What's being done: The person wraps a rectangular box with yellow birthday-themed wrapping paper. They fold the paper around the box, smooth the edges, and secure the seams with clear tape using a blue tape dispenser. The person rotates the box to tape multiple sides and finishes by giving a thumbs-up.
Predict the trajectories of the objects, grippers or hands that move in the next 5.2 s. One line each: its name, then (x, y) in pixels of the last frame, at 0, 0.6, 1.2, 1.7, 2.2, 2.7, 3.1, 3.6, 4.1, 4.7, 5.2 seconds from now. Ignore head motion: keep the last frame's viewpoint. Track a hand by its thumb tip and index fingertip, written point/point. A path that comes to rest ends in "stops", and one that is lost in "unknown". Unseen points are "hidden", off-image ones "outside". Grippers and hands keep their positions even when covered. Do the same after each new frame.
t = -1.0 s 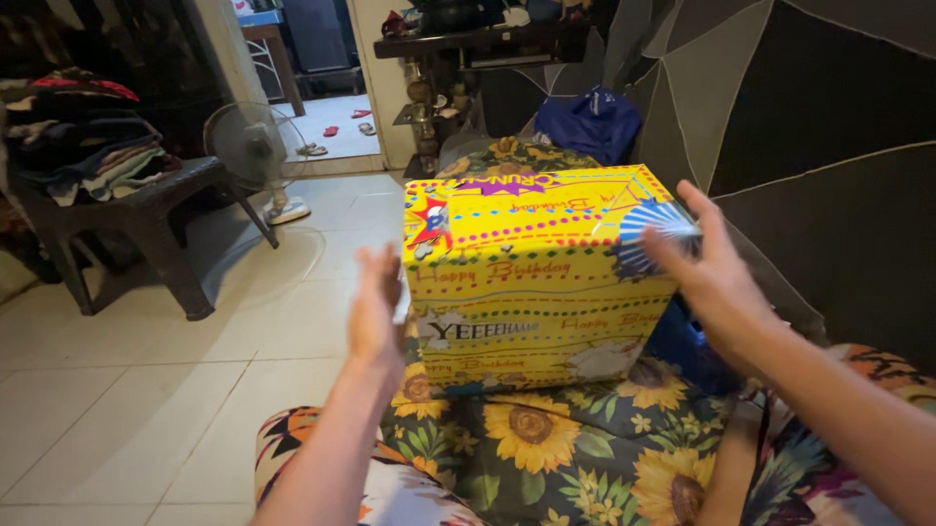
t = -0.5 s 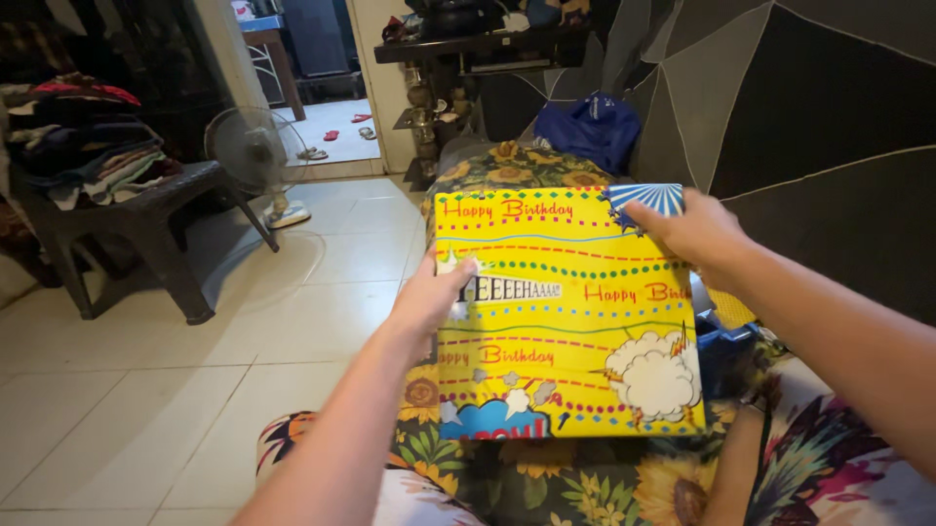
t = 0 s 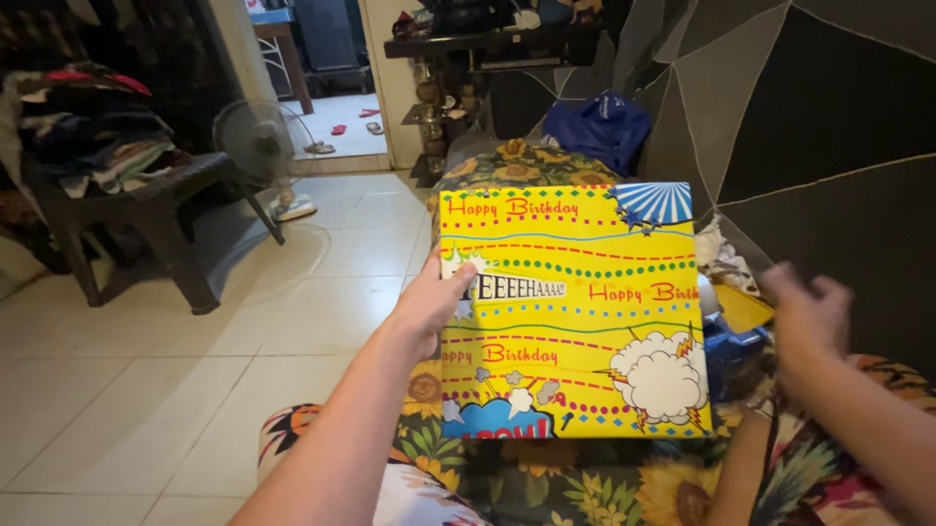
box wrapped in yellow birthday paper: (572, 310) (574, 312) (597, 321) (573, 302) (594, 296) (610, 296) stops
left hand: (474, 264)/(459, 237) (473, 280)/(460, 247) (481, 292)/(465, 252) (476, 256)/(473, 241) (498, 274)/(484, 282) (510, 284)/(490, 283) (510, 292)/(483, 295) (444, 215)/(498, 306) (501, 144)/(550, 247) (507, 196)/(559, 300) (502, 198)/(550, 299)
right hand: (758, 280)/(807, 275) (731, 328)/(727, 318) (692, 266)/(687, 275) (715, 273)/(694, 280) (697, 252)/(658, 261) (690, 283)/(669, 276) (692, 288)/(676, 283) (748, 241)/(738, 304) (794, 89)/(778, 233) (781, 108)/(767, 244) (822, 95)/(798, 230)

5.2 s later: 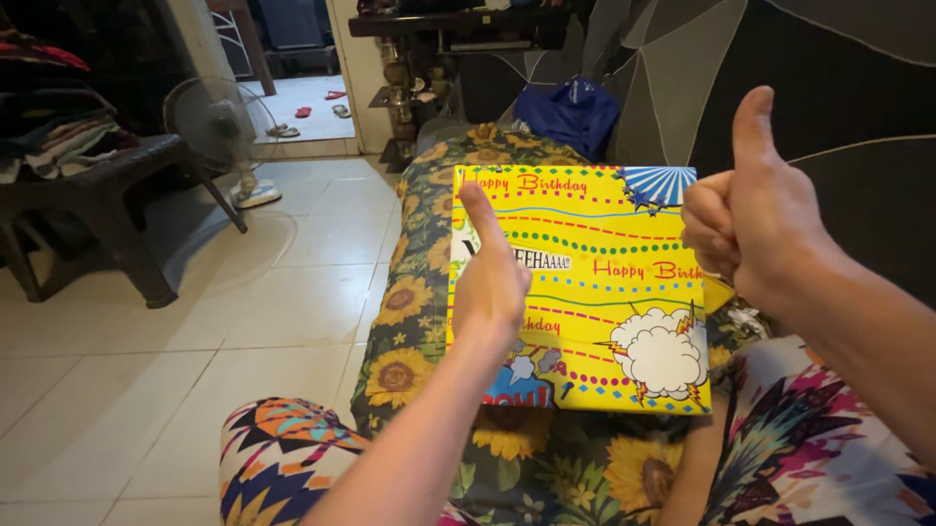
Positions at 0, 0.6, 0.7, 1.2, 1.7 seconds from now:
left hand: (467, 190)/(516, 291) (458, 167)/(500, 264) (457, 156)/(491, 257) (444, 196)/(501, 285) (441, 193)/(497, 281)
right hand: (769, 93)/(747, 222) (725, 158)/(723, 274) (744, 155)/(733, 272) (707, 151)/(698, 266) (709, 154)/(699, 266)

